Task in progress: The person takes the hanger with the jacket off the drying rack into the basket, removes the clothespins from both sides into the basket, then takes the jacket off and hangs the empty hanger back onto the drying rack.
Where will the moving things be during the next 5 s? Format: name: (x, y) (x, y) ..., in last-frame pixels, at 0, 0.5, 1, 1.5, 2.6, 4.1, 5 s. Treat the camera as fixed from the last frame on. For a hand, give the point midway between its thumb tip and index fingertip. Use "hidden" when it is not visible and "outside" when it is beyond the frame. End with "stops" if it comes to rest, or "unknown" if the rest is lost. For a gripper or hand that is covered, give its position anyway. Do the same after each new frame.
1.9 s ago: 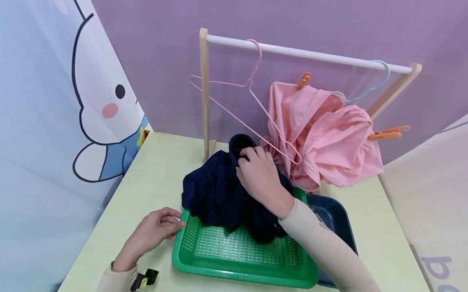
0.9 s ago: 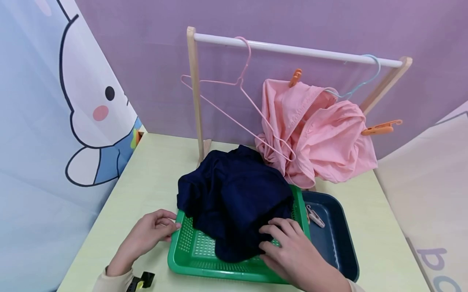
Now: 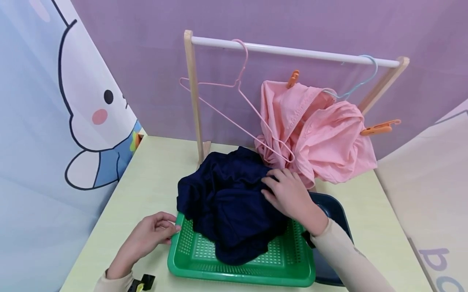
right hand: (261, 186) (262, 172) (261, 172) (262, 177) (262, 233) (229, 160) (262, 213)

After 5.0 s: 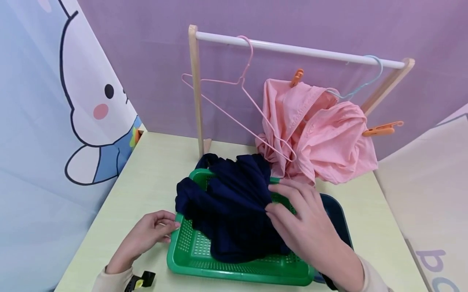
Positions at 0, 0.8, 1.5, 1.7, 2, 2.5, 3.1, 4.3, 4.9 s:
navy blue garment: (234, 208) (233, 208) (232, 215) (231, 218) (231, 219) (229, 216) (237, 205) (243, 209) (243, 210)
right hand: (266, 213) (261, 218) (186, 180) (179, 184) (181, 190) (189, 182) (261, 221) (288, 219) (257, 170)

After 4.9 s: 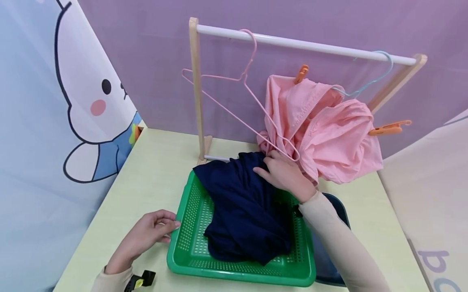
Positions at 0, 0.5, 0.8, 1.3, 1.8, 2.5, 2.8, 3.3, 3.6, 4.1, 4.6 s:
navy blue garment: (244, 209) (245, 209) (244, 210) (241, 211) (240, 200) (237, 197) (235, 217) (239, 218) (239, 218) (239, 218) (236, 221)
right hand: (259, 169) (258, 168) (258, 170) (256, 198) (229, 243) (222, 239) (234, 197) (224, 172) (223, 172) (226, 172) (243, 194)

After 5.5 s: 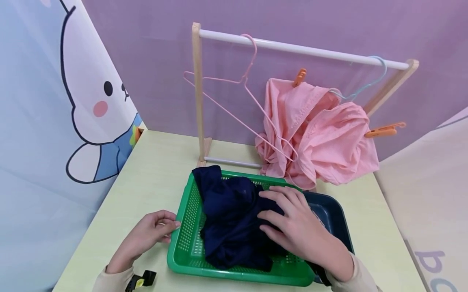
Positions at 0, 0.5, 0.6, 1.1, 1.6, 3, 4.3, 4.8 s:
navy blue garment: (235, 222) (241, 221) (241, 221) (241, 221) (241, 219) (246, 226) (239, 227) (240, 230)
right hand: (257, 222) (226, 173) (220, 169) (215, 171) (226, 172) (286, 218) (238, 212) (228, 221)

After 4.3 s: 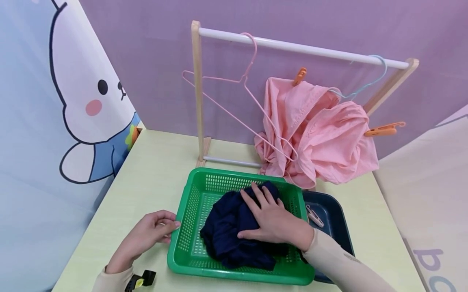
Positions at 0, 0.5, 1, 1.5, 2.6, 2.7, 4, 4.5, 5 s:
left hand: (177, 222) (177, 222) (178, 222) (177, 222) (194, 204) (197, 202) (269, 173) (273, 172) (272, 168)
right hand: (238, 212) (227, 221) (231, 213) (245, 206) (274, 194) (279, 191) (370, 138) (386, 134) (395, 141)

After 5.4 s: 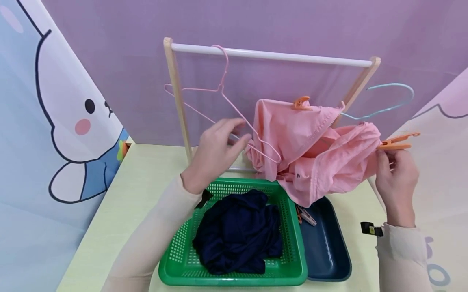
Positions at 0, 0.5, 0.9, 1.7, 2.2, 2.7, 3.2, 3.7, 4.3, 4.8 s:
pink jacket pinned on blue hanger: (313, 148) (314, 158) (318, 167) (293, 174) (258, 169) (235, 172) (230, 179) (236, 199) (240, 200) (239, 200)
left hand: (248, 131) (263, 122) (272, 158) (225, 182) (181, 172) (146, 182) (144, 201) (156, 231) (163, 231) (165, 222)
right hand: (382, 148) (383, 155) (383, 159) (354, 161) (316, 159) (293, 172) (296, 192) (288, 226) (288, 231) (293, 212)

